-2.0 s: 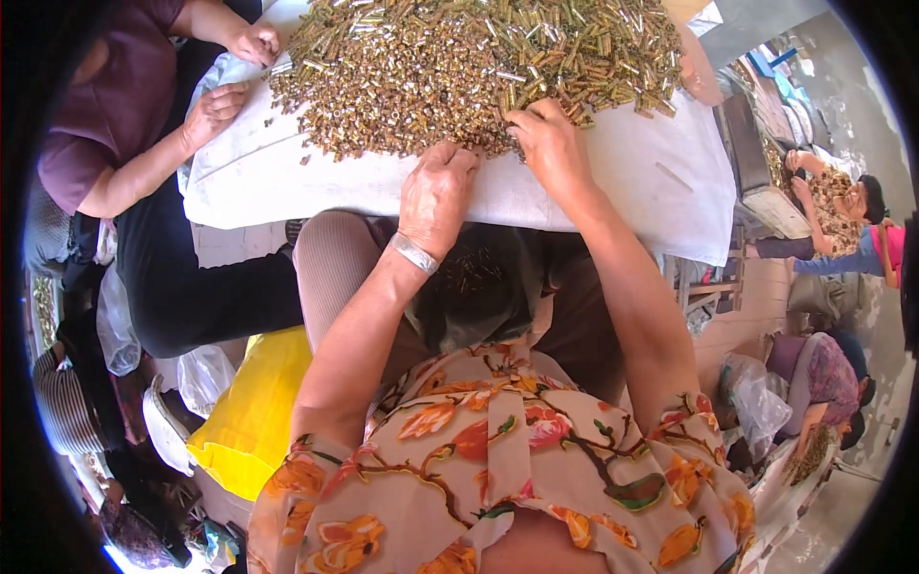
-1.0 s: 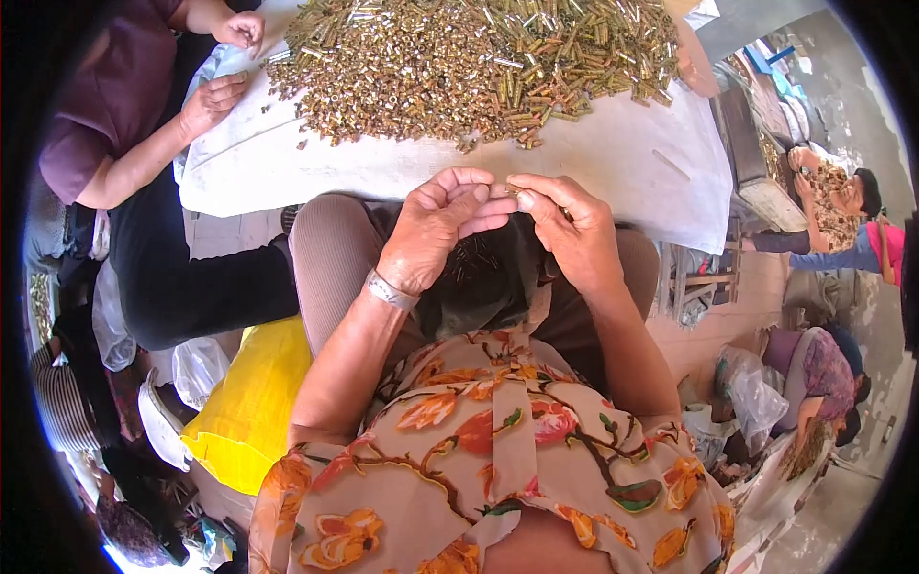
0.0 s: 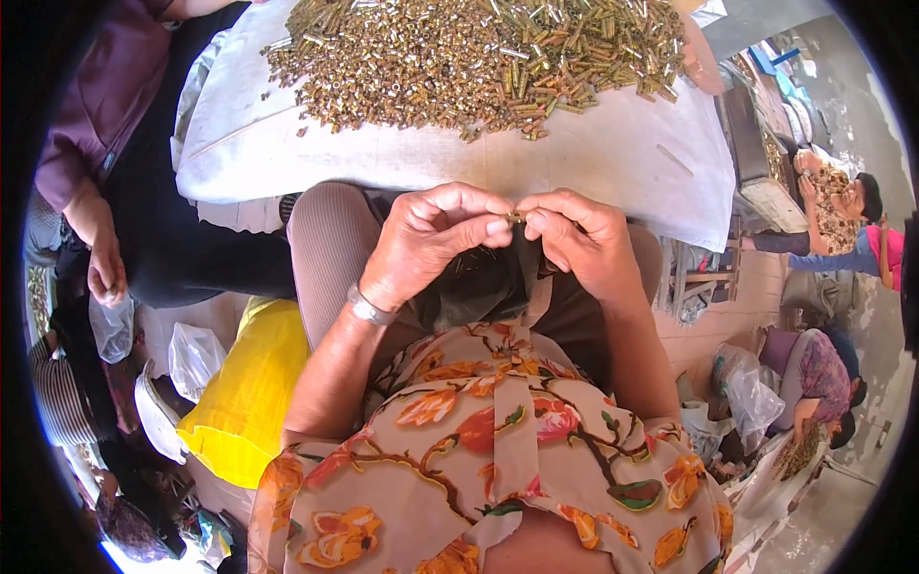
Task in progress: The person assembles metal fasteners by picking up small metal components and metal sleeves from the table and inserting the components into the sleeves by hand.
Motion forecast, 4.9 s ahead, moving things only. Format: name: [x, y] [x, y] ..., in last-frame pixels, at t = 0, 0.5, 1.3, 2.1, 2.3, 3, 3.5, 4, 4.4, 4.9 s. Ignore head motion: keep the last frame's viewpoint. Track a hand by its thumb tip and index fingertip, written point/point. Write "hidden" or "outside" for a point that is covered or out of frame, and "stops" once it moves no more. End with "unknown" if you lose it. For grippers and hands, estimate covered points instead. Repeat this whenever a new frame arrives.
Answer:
brass metal sleeve: [518, 217] [536, 222] hidden hidden hidden hidden hidden hidden hidden hidden
brass metal sleeve: hidden hidden [521, 109] [517, 172] [513, 175] [521, 193] [510, 215] [503, 212] [502, 206] [502, 204]
bunch of brass fasteners: hidden [548, 237] hidden [579, 202] [576, 209] hidden hidden hidden hidden hidden
left hand: [494, 226]/[502, 208] [494, 207]/[504, 190] [470, 147]/[469, 141] [482, 176]/[490, 166] [480, 177]/[489, 164] [491, 193]/[497, 178] [482, 213]/[495, 210] [476, 207]/[491, 205] [472, 203]/[492, 194] [477, 205]/[492, 192]
right hand: [536, 221]/[522, 212] [537, 211]/[524, 228] [536, 119]/[535, 108] [541, 181]/[542, 165] [537, 184]/[539, 166] [541, 196]/[536, 181] [537, 210]/[521, 205] [522, 205]/[505, 207] [528, 200]/[509, 200] [532, 194]/[514, 198]

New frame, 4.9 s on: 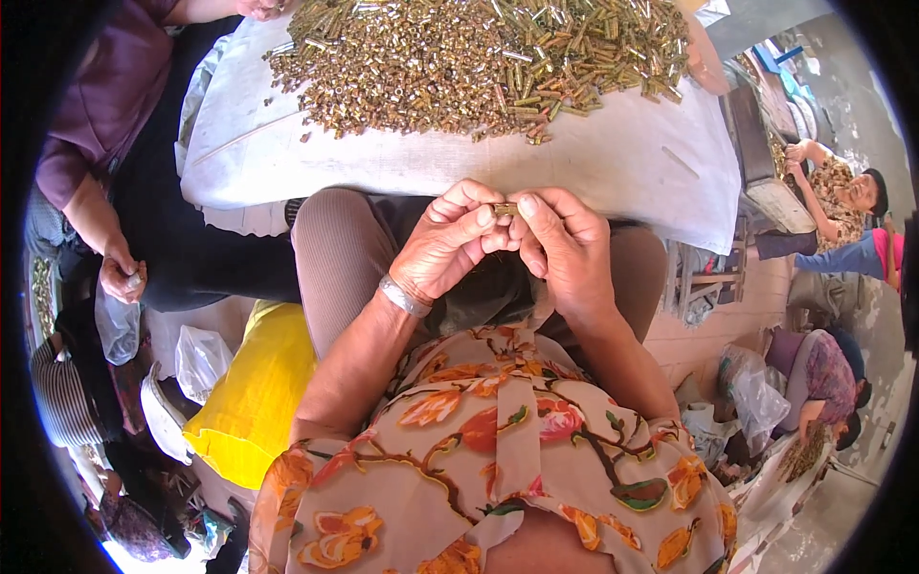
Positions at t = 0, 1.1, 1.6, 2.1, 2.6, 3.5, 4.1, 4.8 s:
brass metal sleeve: [505, 210] [532, 176] [516, 195] [512, 197] [513, 200] [517, 215] hidden hidden
bunch of brass fasteners: hidden [579, 191] [569, 223] [564, 225] [570, 227] [575, 225] [563, 219] [567, 136]
small brass cone nut: hidden [496, 171] [506, 193] [502, 191] [502, 196] [506, 214] hidden hidden
left hand: [480, 210]/[495, 198] [485, 172]/[490, 163] [494, 200]/[495, 187] [492, 200]/[492, 184] [494, 207]/[493, 186] [496, 228]/[499, 211] [490, 181]/[495, 169] [492, 146]/[492, 141]
right hand: [535, 199]/[518, 203] [544, 182]/[535, 172] [533, 210]/[532, 193] [533, 209]/[530, 193] [532, 214]/[531, 196] [535, 220]/[528, 208] [561, 180]/[541, 190] [540, 123]/[541, 116]

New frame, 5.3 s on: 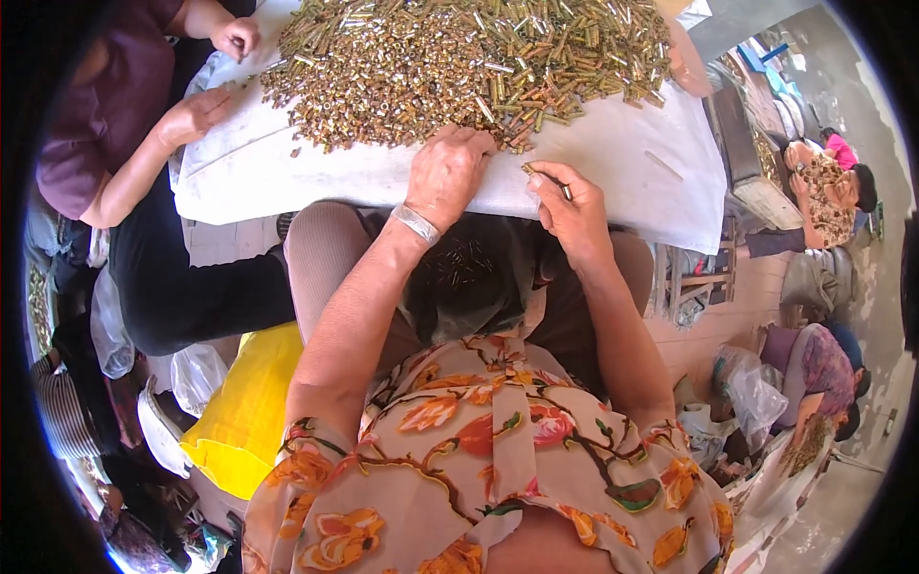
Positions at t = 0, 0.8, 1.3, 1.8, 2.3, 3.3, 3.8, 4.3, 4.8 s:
brass metal sleeve: [530, 171] [494, 203] [494, 208] [486, 266] [484, 235] hidden hidden hidden hidden
brass metal sleeve: hidden hidden hidden hidden hidden hidden [507, 121] [491, 154] [495, 158]
bunch of brass fasteners: [566, 192] [549, 227] [552, 228] [539, 246] [513, 254] hidden hidden hidden hidden
left hand: [484, 157]/[489, 149] [472, 209]/[466, 183] [474, 214]/[468, 192] [472, 272]/[483, 253] [458, 175]/[462, 168] [467, 160]/[466, 151] [464, 156]/[469, 147] [467, 160]/[471, 146] [474, 167]/[476, 154]
right hand: [536, 181]/[530, 171] [511, 212]/[504, 198] [511, 213]/[502, 201] [505, 256]/[488, 260] [523, 203]/[476, 215] [530, 142]/[523, 135] [519, 133]/[516, 121] [514, 152]/[512, 140] [514, 162]/[505, 150]

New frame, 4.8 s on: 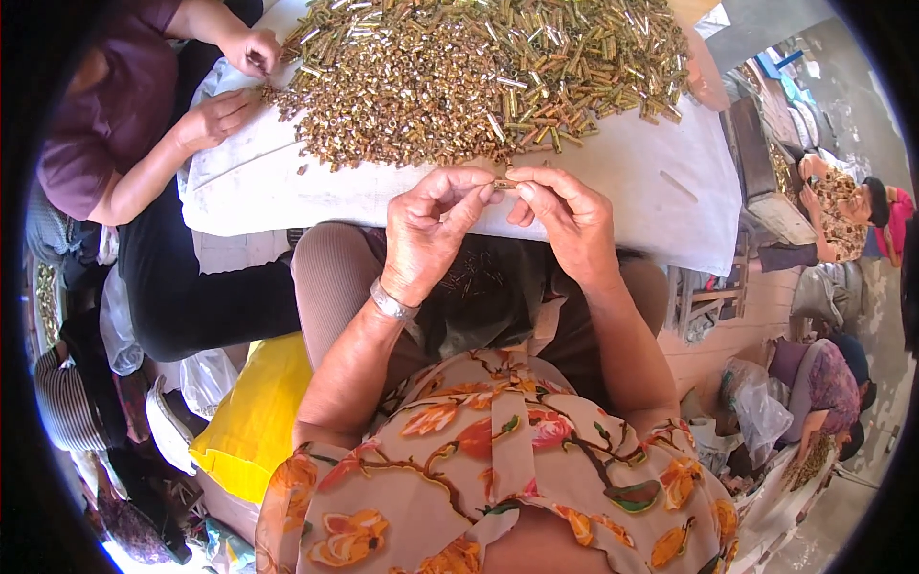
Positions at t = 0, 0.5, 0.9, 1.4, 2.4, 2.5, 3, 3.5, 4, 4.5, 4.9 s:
brass metal sleeve: hidden hidden hidden hidden hidden hidden [542, 164] [521, 203] [521, 210] [525, 229] [560, 246]
left hand: [485, 193]/[487, 179] [484, 200]/[488, 188] [485, 198]/[492, 188] [484, 190]/[492, 188] [514, 181]/[509, 170] [514, 182]/[510, 173] [491, 178]/[498, 169] [501, 209]/[506, 196] [499, 210]/[502, 197] [506, 231]/[512, 212] [526, 219]/[533, 209]
right hand: [525, 188]/[516, 175] [527, 198]/[516, 187] [528, 198]/[514, 188] [527, 198]/[519, 182] [545, 149]/[542, 135] [541, 148]/[535, 134] [551, 159]/[546, 158] [538, 213]/[533, 198] [540, 217]/[536, 198] [545, 227]/[535, 215] [565, 214]/[546, 232]

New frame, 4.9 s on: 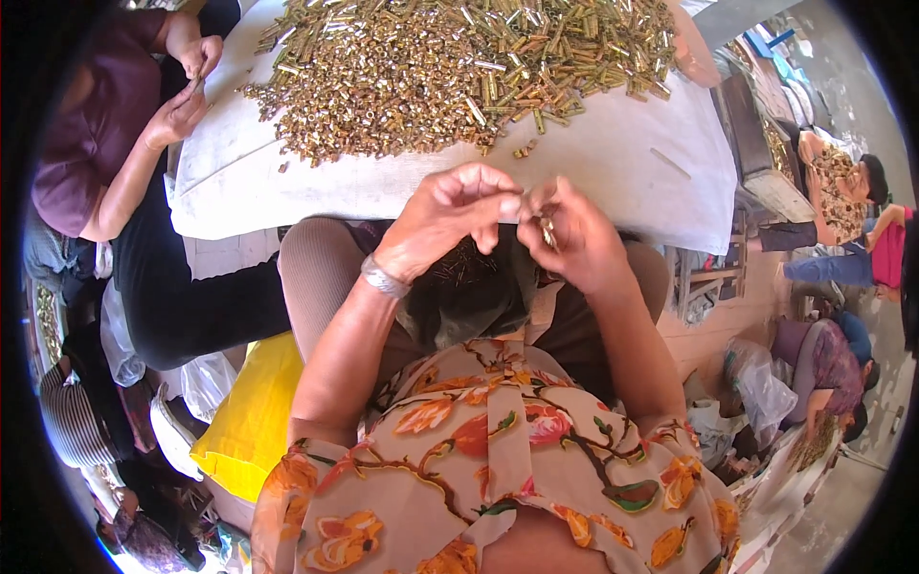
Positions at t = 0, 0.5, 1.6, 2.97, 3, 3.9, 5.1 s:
brass metal sleeve: hidden [544, 119] [510, 199] hidden hidden hidden hidden
brass metal sleeve: hidden hidden hidden [545, 163] [544, 169] [526, 197] [514, 223]
left hand: [509, 202]/[516, 191] [513, 159]/[511, 148] [482, 203]/[488, 190] [507, 173]/[510, 157] [507, 177]/[510, 165] [491, 204]/[498, 192] [483, 224]/[498, 216]
right hand: [548, 194]/[530, 214] [540, 127]/[552, 119] [527, 200]/[527, 186] [550, 162]/[545, 148] [551, 168]/[545, 156] [538, 205]/[543, 187] [532, 220]/[516, 222]

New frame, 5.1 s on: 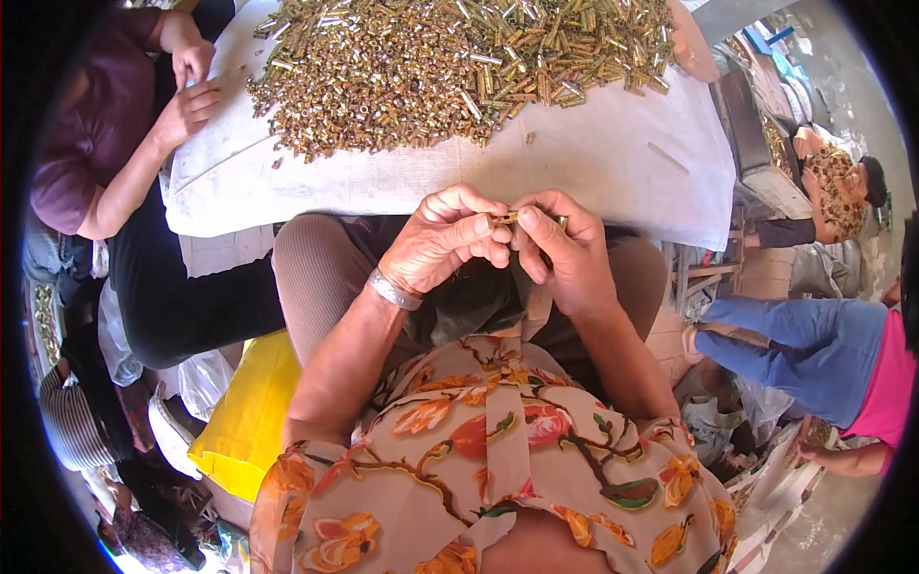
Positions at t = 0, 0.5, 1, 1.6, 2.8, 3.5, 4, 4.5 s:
brass metal sleeve: [510, 218] [503, 212] [498, 205] [499, 203] [499, 196] [498, 205] [500, 203] [567, 213]
left hand: [478, 219]/[493, 211] [472, 208]/[489, 202] [471, 197]/[488, 192] [471, 195]/[486, 193] [475, 188]/[486, 194] [474, 200]/[479, 205] [476, 195]/[490, 198] [504, 183]/[511, 180]
right hand: [528, 215]/[512, 217] [521, 208]/[507, 212] [524, 198]/[511, 209] [518, 202]/[510, 208] [515, 198]/[509, 194] [516, 195]/[506, 208] [520, 198]/[507, 209] [567, 181]/[553, 189]

